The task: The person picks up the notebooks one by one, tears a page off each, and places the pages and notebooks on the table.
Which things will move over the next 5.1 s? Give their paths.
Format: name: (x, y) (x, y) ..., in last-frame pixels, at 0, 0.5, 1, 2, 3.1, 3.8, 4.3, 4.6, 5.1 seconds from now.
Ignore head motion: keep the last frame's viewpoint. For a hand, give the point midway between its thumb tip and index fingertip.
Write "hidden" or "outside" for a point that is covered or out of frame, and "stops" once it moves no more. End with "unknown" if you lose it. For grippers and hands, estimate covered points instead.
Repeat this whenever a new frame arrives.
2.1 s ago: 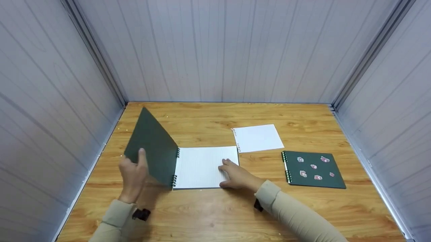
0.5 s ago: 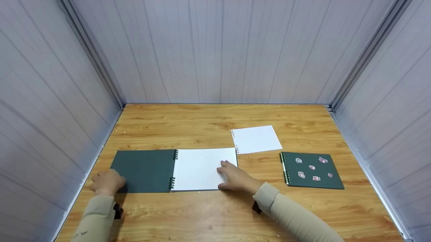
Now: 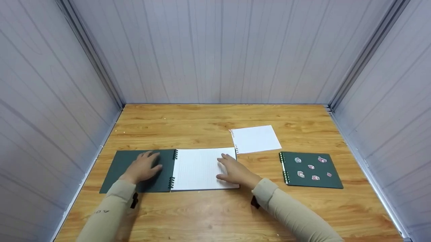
left hand: (158, 159) (164, 162) (164, 162) (164, 162) (167, 157) stops
right hand: (215, 167) (218, 160) (217, 160) (216, 161) (222, 159) (226, 163) (226, 170) (226, 171) (228, 173)

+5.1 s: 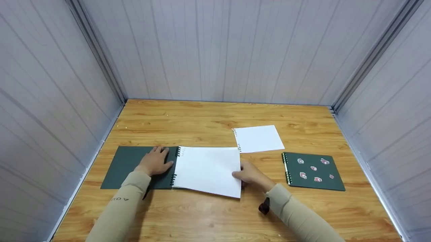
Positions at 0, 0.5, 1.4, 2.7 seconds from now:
large white lined page: (209, 171) (211, 172) (218, 170) (213, 129)
right hand: (230, 172) (233, 173) (240, 170) (236, 129)

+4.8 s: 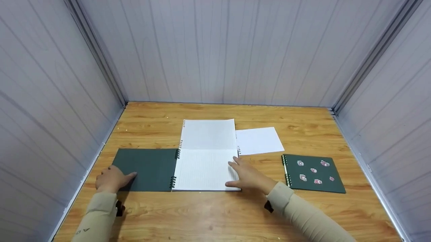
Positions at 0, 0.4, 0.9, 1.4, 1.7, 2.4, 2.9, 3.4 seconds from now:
large green spiral notebook: (175, 170) (175, 170) (175, 170) (176, 169) (176, 167) (188, 165) (202, 166) (207, 168)
left hand: (121, 172) (121, 172) (118, 173) (113, 159) (117, 147) (157, 154) (186, 158) (207, 175)
right hand: (225, 172) (227, 180) (227, 180) (227, 181) (227, 181) (227, 180) (224, 171) (234, 155)

